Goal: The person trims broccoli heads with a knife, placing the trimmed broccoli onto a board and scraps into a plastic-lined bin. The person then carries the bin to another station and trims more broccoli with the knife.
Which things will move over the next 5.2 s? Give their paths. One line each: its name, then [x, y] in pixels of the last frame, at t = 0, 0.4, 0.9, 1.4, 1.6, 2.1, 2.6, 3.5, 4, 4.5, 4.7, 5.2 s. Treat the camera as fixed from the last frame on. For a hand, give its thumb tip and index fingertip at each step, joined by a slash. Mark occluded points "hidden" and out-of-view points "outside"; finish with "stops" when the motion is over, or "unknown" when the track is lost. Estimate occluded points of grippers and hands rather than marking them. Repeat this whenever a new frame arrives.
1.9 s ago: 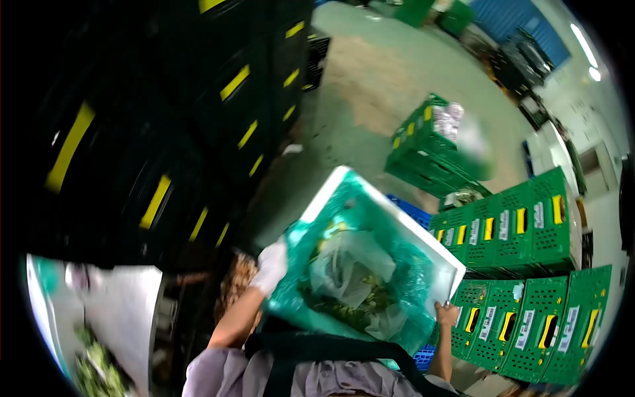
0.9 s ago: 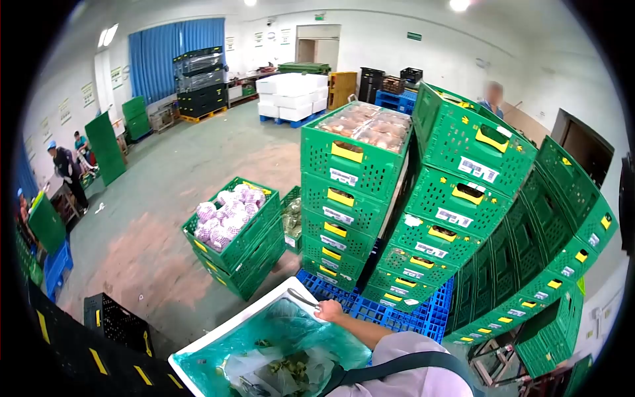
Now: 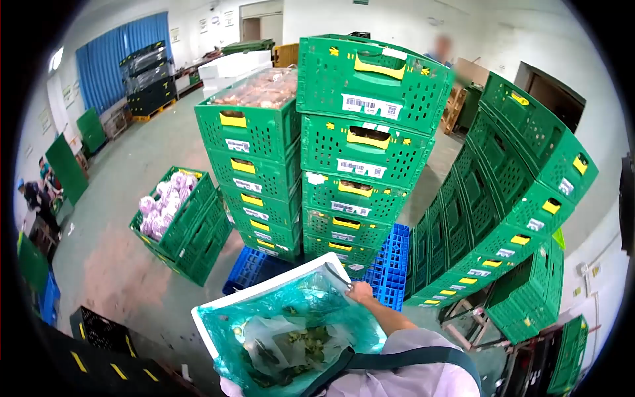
white foam box: [290, 335] [335, 334] [354, 338] [360, 338] [358, 336] [360, 335] [347, 337] [289, 343] [270, 329] [262, 322] [260, 321] [267, 343]
green plastic liner bag: [290, 339] [337, 337] [358, 342] [366, 341] [362, 340] [363, 340] [352, 342] [291, 350] [272, 334] [263, 327] [261, 327] [267, 348]
knife: [339, 277] [370, 268] [398, 261] [392, 261] [390, 260] [392, 266] [389, 266] [365, 290] [343, 280] [330, 272] [328, 271] [322, 279]
left hand: [229, 370]/[232, 371] [288, 380]/[282, 378] [309, 381]/[317, 380] [334, 387]/[331, 387] [333, 387]/[328, 386] [331, 385]/[328, 388] [311, 384]/[311, 384] [230, 368]/[233, 371] [212, 349]/[215, 352] [210, 348]/[211, 349] [207, 347]/[209, 349] [228, 382]/[230, 383]
right hand: [345, 294]/[349, 288] [378, 279]/[381, 275] [403, 279]/[411, 272] [401, 275]/[405, 269] [399, 274]/[402, 266] [400, 279]/[404, 274] [393, 282]/[398, 277] [363, 307]/[374, 304] [342, 297]/[350, 294] [330, 290]/[337, 287] [327, 288]/[334, 284] [326, 297]/[331, 291]

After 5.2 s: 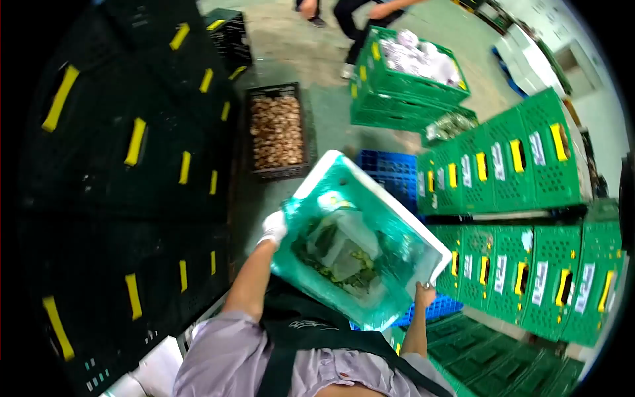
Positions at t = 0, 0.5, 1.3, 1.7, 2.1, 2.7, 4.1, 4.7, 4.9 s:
white foam box: [352, 243] [305, 259] [288, 242] [281, 239] [287, 236] stops
green plastic liner bag: [347, 246] [297, 260] [274, 242] [268, 239] [273, 239] [273, 239] [288, 239] [277, 218] [275, 226]
knife: [434, 273] [368, 227] [268, 186] [263, 187] [291, 198] hidden [313, 251] [316, 246] [321, 257]
left hand: [284, 219]/[284, 220] [239, 276]/[243, 277] [266, 289]/[268, 289] [269, 286]/[270, 286] [280, 303]/[281, 306] [246, 307]/[248, 305] [278, 225]/[275, 217] [252, 186]/[253, 179] [254, 212]/[249, 204]
right hand: [417, 283]/[423, 284] [364, 238]/[371, 237] [279, 188]/[279, 184] [268, 191]/[272, 185] [295, 209]/[302, 207] [308, 295]/[317, 297] [311, 264]/[313, 262] [315, 258]/[317, 258] [319, 259]/[324, 261]

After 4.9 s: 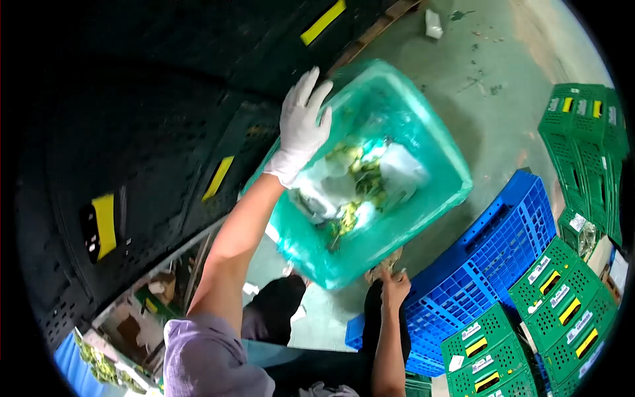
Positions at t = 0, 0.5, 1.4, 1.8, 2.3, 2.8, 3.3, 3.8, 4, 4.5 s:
white foam box: [359, 177] [364, 179] [301, 252] [268, 276] [262, 285] stops
green plastic liner bag: [359, 177] [336, 194] [282, 276] [257, 289] [250, 298] [263, 283] [256, 289] [261, 286] stops
knife: [391, 268] [395, 252] [323, 312] [291, 327] [286, 334] [260, 288] [265, 293] [267, 284] [260, 285] [279, 317]
left hand: [328, 110]/[329, 83] [260, 208]/[243, 189] [229, 282]/[213, 271] [212, 301]/[199, 292] [236, 289]/[238, 283] [236, 266]/[239, 261] [210, 265]/[208, 263] [207, 288]/[206, 282] [250, 298]/[254, 291] [257, 255]/[254, 246]
right hand: [386, 269]/[390, 278] [376, 247]/[389, 251] [308, 310]/[318, 313] [277, 325]/[288, 327] [275, 337]/[285, 339] [259, 301]/[267, 301] [263, 300]/[268, 298] [266, 294]/[269, 291] [261, 293]/[265, 290] [275, 326]/[282, 323]

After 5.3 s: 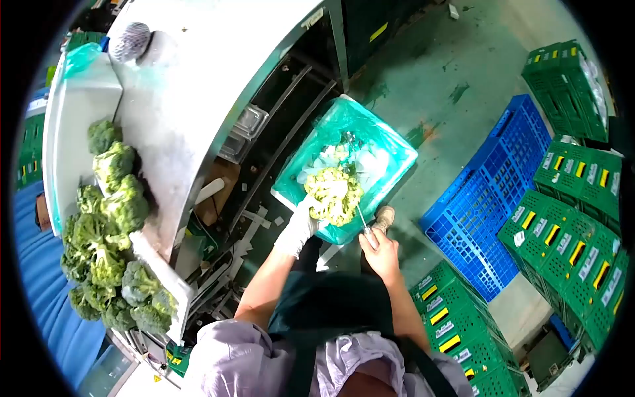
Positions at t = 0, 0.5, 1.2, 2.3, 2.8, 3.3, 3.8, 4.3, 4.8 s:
knife: [362, 219] [349, 252] [327, 260] [262, 312] [315, 282] [354, 257] [351, 303] [335, 286] [287, 337]
broccoli head: [332, 195] [311, 231] [294, 268] [190, 251] [227, 288] [181, 337] [203, 339] [202, 326] [203, 352]
left hand: [318, 197]/[325, 190] [291, 238]/[310, 218] [277, 280]/[290, 250] [155, 239]/[175, 208] [222, 295]/[202, 268] [157, 339]/[154, 315] [179, 344]/[171, 313] [188, 330]/[189, 314] [201, 357]/[200, 343]
right hand: [363, 236]/[369, 233] [356, 289]/[365, 281] [338, 289]/[353, 288] [285, 345]/[296, 342] [319, 303]/[338, 290] [361, 281]/[371, 274] [351, 320]/[369, 306] [347, 309]/[361, 296] [309, 358]/[321, 348]

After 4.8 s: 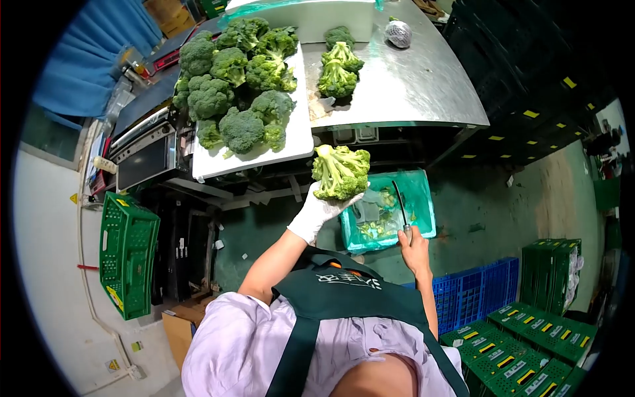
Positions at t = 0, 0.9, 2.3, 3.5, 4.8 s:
knife: [402, 208] [424, 215] [447, 215] [442, 217] [322, 133]
broccoli head: [340, 172] [358, 183] [392, 198] [409, 220] [186, 57]
left hand: [332, 173]/[350, 165] [349, 182]/[381, 190] [398, 208]/[391, 179] [390, 218]/[394, 195] [233, 105]/[244, 83]
right hand: [400, 232]/[405, 234] [420, 240]/[425, 241] [432, 238]/[429, 241] [409, 252]/[420, 231] [310, 158]/[317, 155]

